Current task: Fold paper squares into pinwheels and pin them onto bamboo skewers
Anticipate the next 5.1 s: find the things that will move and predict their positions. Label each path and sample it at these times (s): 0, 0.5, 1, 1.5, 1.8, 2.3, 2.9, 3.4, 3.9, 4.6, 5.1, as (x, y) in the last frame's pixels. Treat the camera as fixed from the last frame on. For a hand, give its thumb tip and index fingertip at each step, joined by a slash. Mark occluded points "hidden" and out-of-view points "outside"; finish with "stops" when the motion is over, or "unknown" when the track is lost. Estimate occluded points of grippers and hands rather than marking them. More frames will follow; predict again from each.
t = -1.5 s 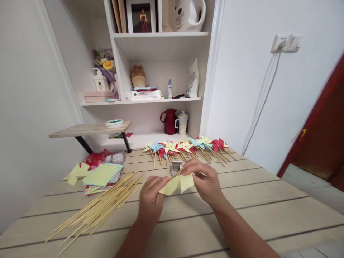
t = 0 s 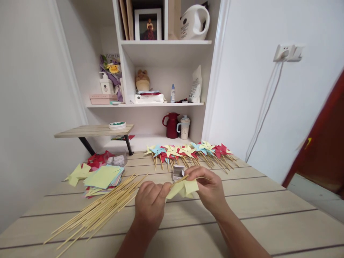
yellow paper pinwheel on bamboo skewer: (183, 188) (183, 188) (182, 189) (180, 191) (180, 183) (171, 174) (147, 165) (145, 163) (149, 158) (170, 143) (201, 129)
left hand: (163, 192)/(173, 185) (165, 189)/(170, 183) (166, 188)/(171, 182) (165, 188)/(172, 181) (173, 189)/(175, 189) (176, 187)/(177, 192) (154, 174)/(155, 174) (152, 173)/(154, 175) (156, 174)/(158, 175) (160, 176)/(162, 184) (170, 188)/(169, 198)
right hand: (187, 179)/(188, 182) (189, 180)/(188, 179) (190, 181)/(188, 181) (189, 184)/(187, 183) (185, 178)/(187, 177) (192, 160)/(186, 156) (164, 190)/(165, 185) (159, 202)/(160, 193) (160, 193)/(161, 194) (174, 173)/(175, 175) (205, 156)/(204, 158)

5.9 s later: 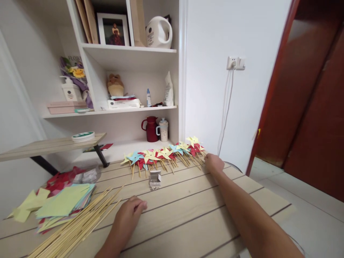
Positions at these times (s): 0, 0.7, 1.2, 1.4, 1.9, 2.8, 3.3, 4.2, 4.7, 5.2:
yellow paper pinwheel on bamboo skewer: (192, 141) (192, 145) (189, 148) stops
light blue paper square with diagonal cuts: hidden hidden hidden hidden hidden (78, 200) (76, 199) (60, 189) (72, 193) (75, 196)
light blue paper square: hidden hidden hidden hidden hidden hidden hidden (59, 191) (71, 196) hidden
left hand: (146, 202)/(146, 214) (145, 203)/(146, 214) (147, 209)/(150, 215) (146, 205)/(148, 210) (111, 188)/(117, 188) (64, 207)/(73, 201) (63, 202)/(64, 207) (46, 196)/(52, 195) (52, 186)/(53, 187) unknown
right hand: (207, 160)/(206, 161) (212, 155)/(211, 157) (198, 152)/(196, 148) (160, 175)/(158, 173) (137, 210)/(135, 215) (137, 210)/(135, 218) stops

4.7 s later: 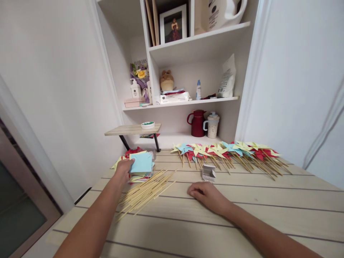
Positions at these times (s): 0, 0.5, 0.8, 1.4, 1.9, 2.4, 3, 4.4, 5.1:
light blue paper square with diagonal cuts: (141, 163) (143, 165) (144, 167) (144, 167) (145, 166) (141, 150) (198, 171) (206, 175) (196, 166)
right hand: (192, 192)/(192, 199) (193, 193)/(191, 198) (193, 193)/(192, 198) (192, 192)/(191, 199) (192, 192)/(191, 199) (192, 182)/(188, 183) (204, 173)/(200, 167) (212, 166)/(209, 163) (208, 171)/(209, 156)

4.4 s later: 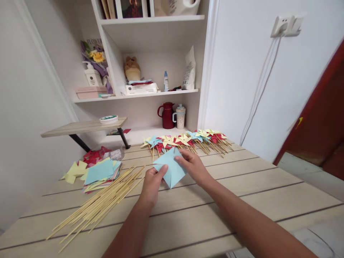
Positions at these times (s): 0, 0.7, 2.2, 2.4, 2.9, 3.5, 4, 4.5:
light blue paper square with diagonal cuts: (171, 167) (161, 160) (163, 160) (164, 161) (164, 157) (165, 164) stops
left hand: (167, 166)/(169, 167) (156, 159)/(161, 155) (158, 160)/(165, 158) (158, 160)/(166, 159) (157, 159)/(165, 156) (156, 158)/(168, 160) (165, 163)/(167, 163) (166, 163)/(168, 160)
right hand: (176, 157)/(173, 155) (172, 163)/(174, 148) (172, 174)/(161, 171) (172, 174)/(163, 172) (170, 170)/(167, 174) (173, 173)/(170, 176) (170, 169)/(175, 172) (171, 170)/(176, 172)

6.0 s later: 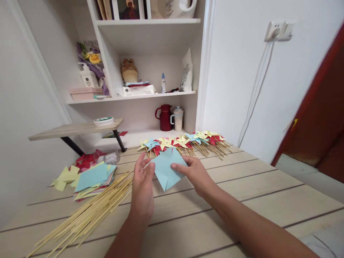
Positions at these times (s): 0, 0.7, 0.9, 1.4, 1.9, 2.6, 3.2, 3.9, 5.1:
light blue paper square with diagonal cuts: (169, 168) (172, 162) (171, 165) (170, 165) (169, 166) (170, 167) (171, 166) (162, 169) (161, 169)
left hand: (152, 162)/(145, 154) (171, 171)/(171, 163) (172, 171)/(171, 163) (167, 168)/(171, 170) (167, 169)/(167, 179) (170, 170)/(168, 166) (165, 167)/(164, 162) (161, 168)/(162, 168) (160, 169)/(162, 169)
right hand: (172, 165)/(171, 166) (176, 161)/(173, 160) (174, 163)/(172, 163) (173, 164)/(172, 164) (173, 163)/(171, 165) (170, 166)/(169, 166) (172, 164)/(170, 163) (174, 163)/(174, 152) (172, 176)/(169, 171)

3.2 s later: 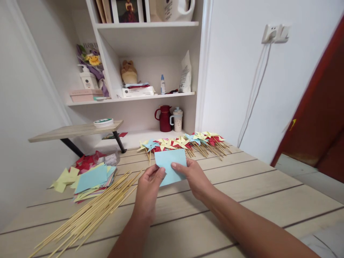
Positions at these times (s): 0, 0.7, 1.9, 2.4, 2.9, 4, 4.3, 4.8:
light blue paper square with diagonal cuts: (171, 166) (162, 170) (161, 170) (163, 172) (164, 172) (165, 168) (171, 172) (173, 168)
left hand: (165, 167)/(164, 163) (161, 169)/(162, 169) (160, 169)/(162, 169) (164, 171)/(167, 173) (166, 172)/(168, 174) (164, 172)/(165, 176) (168, 176)/(171, 181) (155, 165)/(151, 157)
right hand: (172, 164)/(170, 164) (174, 163)/(174, 152) (173, 176)/(169, 172) (168, 176)/(172, 179) (170, 175)/(175, 177) (176, 164)/(176, 151) (171, 178)/(171, 171) (174, 168)/(173, 166)

